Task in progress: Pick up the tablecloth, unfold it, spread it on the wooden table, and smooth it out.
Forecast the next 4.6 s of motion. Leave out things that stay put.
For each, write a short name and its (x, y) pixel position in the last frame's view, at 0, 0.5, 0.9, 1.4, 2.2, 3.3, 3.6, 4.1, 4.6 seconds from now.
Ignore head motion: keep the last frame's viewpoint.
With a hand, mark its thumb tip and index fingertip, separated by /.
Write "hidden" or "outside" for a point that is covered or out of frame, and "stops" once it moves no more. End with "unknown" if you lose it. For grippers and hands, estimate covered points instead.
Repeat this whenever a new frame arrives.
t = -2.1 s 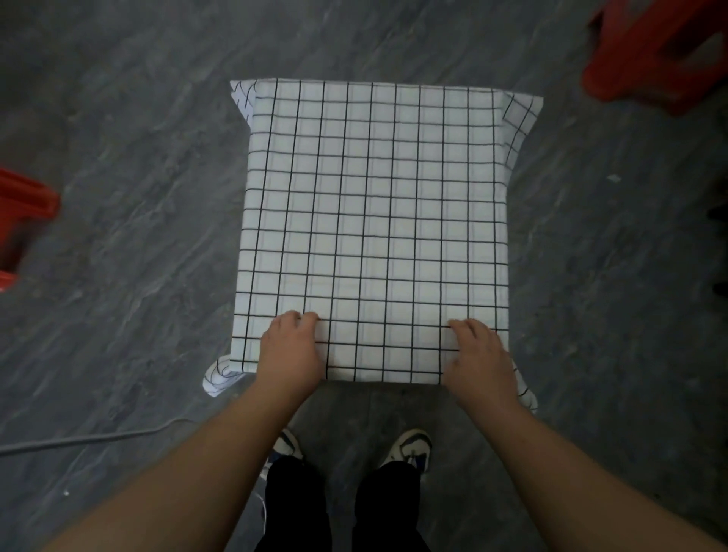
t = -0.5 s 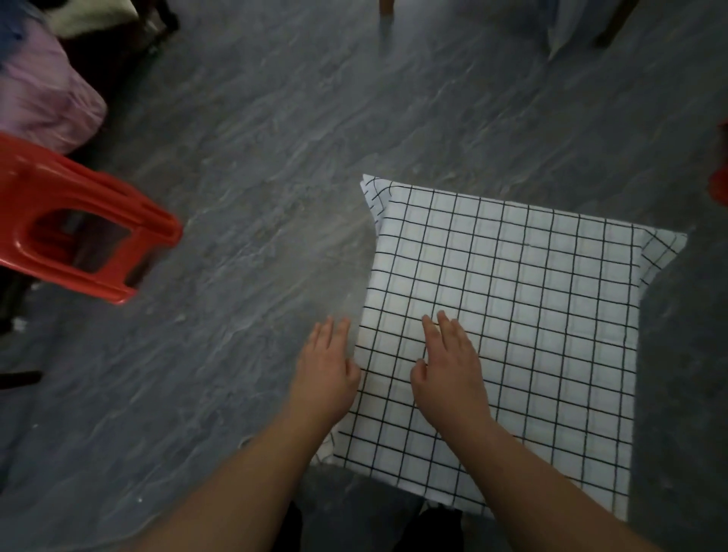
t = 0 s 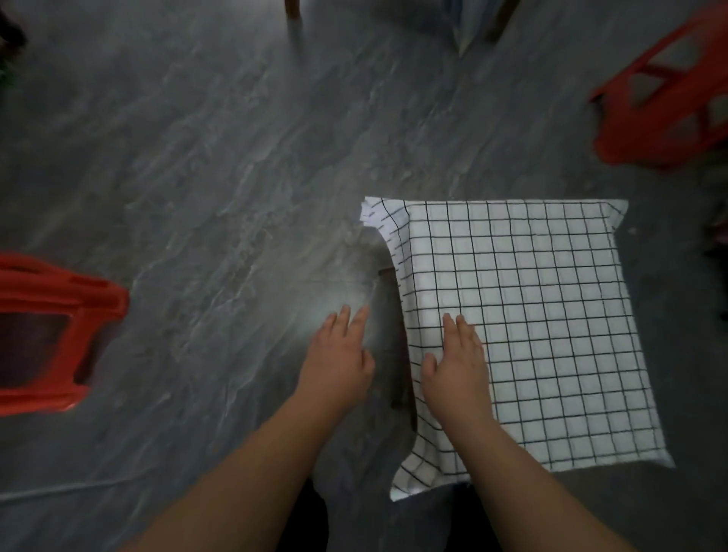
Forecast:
white checked tablecloth: (526, 328) (526, 328) (526, 328) (525, 309) (519, 305) (519, 298) (528, 306) (529, 320) (534, 325)
left hand: (365, 344)/(359, 300) (377, 264)/(383, 228) (377, 216)/(385, 191) (411, 219)/(422, 203) (406, 217)/(422, 199) (409, 202)/(445, 184) (448, 255)/(468, 245) (441, 297)/(471, 288) (440, 249)/(488, 250)
right hand: (432, 351)/(451, 316) (433, 302)/(461, 276) (427, 244)/(451, 228) (430, 231)/(450, 218) (427, 231)/(448, 219) (435, 228)/(462, 214) (420, 273)/(469, 264) (427, 332)/(471, 314) (448, 292)/(498, 280)

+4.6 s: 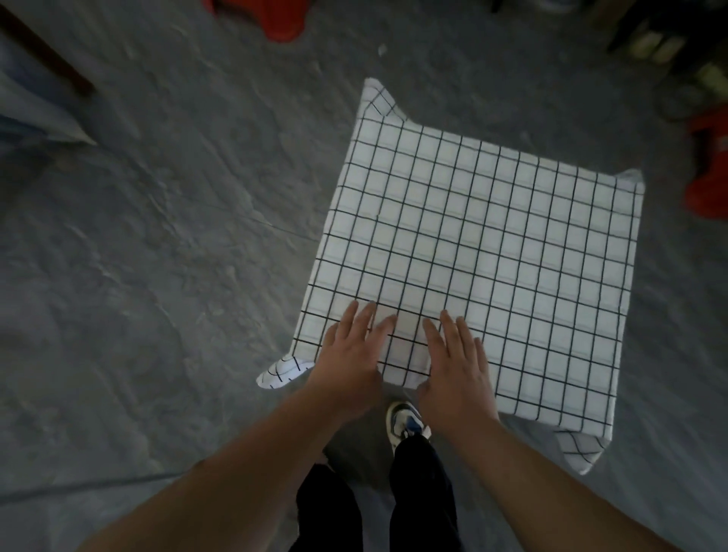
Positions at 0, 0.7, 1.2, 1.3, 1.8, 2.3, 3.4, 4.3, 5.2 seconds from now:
white checked tablecloth: (472, 267) (472, 267) (472, 267) (472, 267) (478, 276) (471, 282) (475, 277) (493, 277) (459, 287)
left hand: (370, 367)/(390, 308) (323, 229)/(322, 187) (337, 149)/(342, 98) (340, 135)/(348, 88) (350, 112)/(382, 103) (364, 122)/(378, 123) (357, 114)/(387, 98) (392, 130)/(420, 118) (422, 242)/(460, 232)
right hand: (426, 378)/(432, 314) (374, 233)/(391, 191) (371, 163)/(393, 126) (369, 151)/(392, 118) (362, 138)/(390, 109) (360, 140)/(384, 119) (360, 138)/(385, 115) (380, 158)/(407, 140) (396, 317)/(446, 334)

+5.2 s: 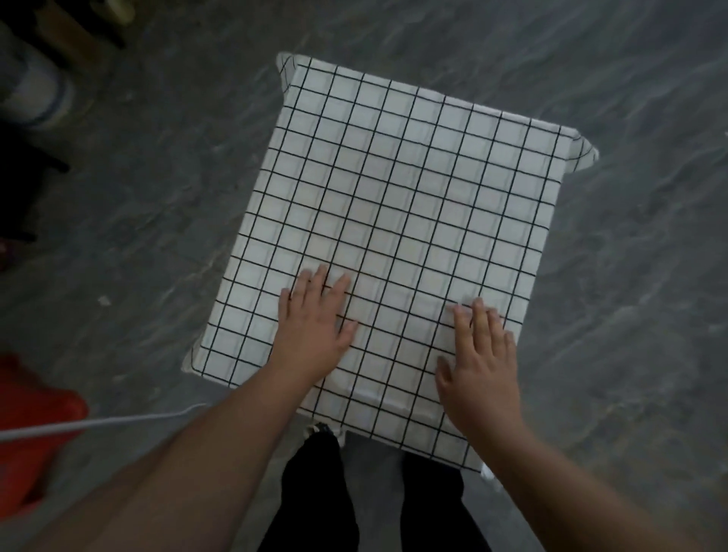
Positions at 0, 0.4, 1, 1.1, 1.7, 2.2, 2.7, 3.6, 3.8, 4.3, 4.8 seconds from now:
left hand: (355, 319)/(344, 273) (319, 368)/(310, 309) (306, 382)/(305, 326) (307, 384)/(303, 325) (297, 413)/(312, 370) (280, 420)/(304, 375) (281, 373)/(290, 336) (333, 223)/(340, 188) (333, 223)/(339, 189) (361, 132)/(367, 93) (351, 126)/(356, 91)
right hand: (442, 357)/(464, 304) (388, 397)/(422, 350) (388, 409)/(420, 371) (387, 408)/(420, 371) (368, 448)/(376, 405) (374, 469)/(369, 418) (375, 423)/(387, 385) (414, 259)/(433, 219) (425, 258)/(445, 221) (472, 166)/(490, 129) (497, 165)/(514, 130)

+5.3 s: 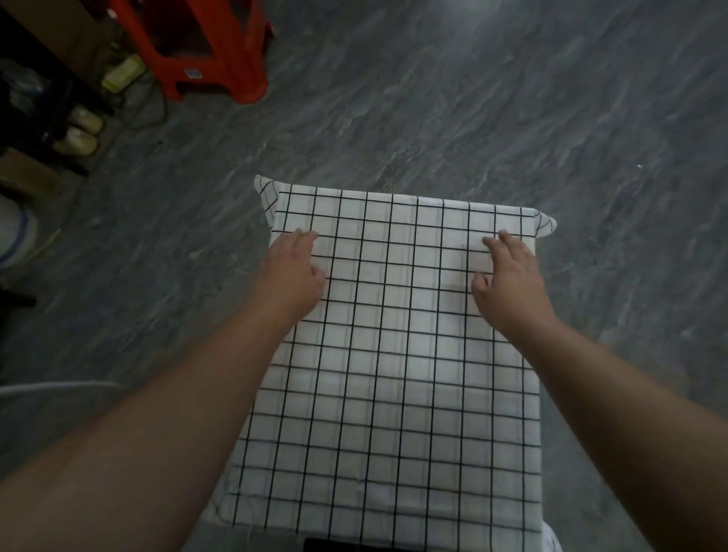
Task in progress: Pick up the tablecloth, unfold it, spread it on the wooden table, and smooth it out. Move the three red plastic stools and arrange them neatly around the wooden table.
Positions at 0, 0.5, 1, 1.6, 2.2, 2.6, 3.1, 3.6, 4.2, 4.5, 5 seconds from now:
left hand: (312, 265)/(308, 231) outside/(82, 474) unknown
right hand: (481, 274)/(490, 239) outside/(595, 474) unknown

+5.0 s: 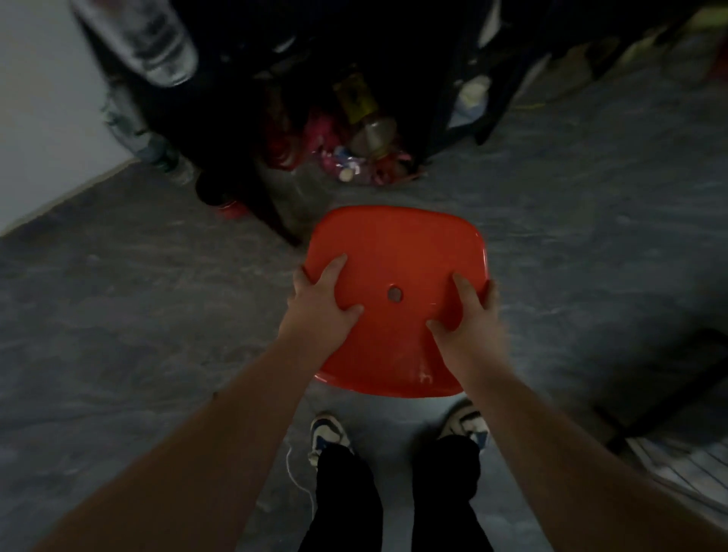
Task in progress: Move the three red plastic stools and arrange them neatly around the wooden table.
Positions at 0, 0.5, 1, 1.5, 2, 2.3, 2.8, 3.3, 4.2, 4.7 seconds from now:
red plastic stool: (396, 298) (587, 297) (671, 323) (711, 335) outside outside stops
left hand: (361, 303)/(342, 249) (627, 281)/(642, 221) outside outside outside outside unknown
right hand: (431, 319)/(457, 269) (706, 335)/outside outside outside outside outside unknown

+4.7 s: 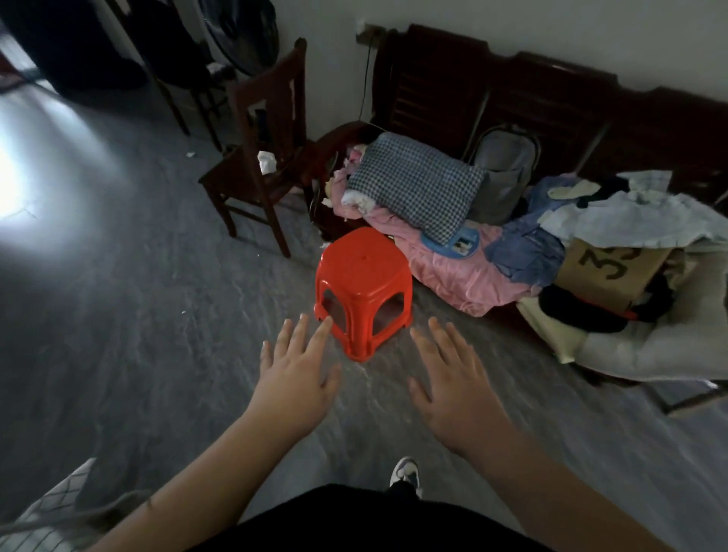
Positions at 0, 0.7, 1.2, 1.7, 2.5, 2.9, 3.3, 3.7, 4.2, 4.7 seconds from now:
red plastic stool: (364, 287) (364, 287) (364, 287) (366, 282) (298, 337) (246, 419) (213, 473) (195, 491) (184, 496) (194, 482)
left hand: (337, 359)/(324, 310) (342, 231)/(328, 210) (350, 262)/(330, 251) (357, 271)/(336, 258) (293, 338)/(256, 341) (234, 443)/(188, 471) (201, 505)/outside (188, 510)/outside (188, 510)/outside (70, 528)/outside
right hand: (414, 377)/(417, 323) (390, 228)/(389, 212) (375, 250)/(373, 232) (378, 259)/(374, 239) (303, 305)/(283, 288) (237, 399)/(201, 390) (186, 461)/(145, 469) (162, 476)/(120, 501) (153, 478)/(110, 505) (52, 461)/outside

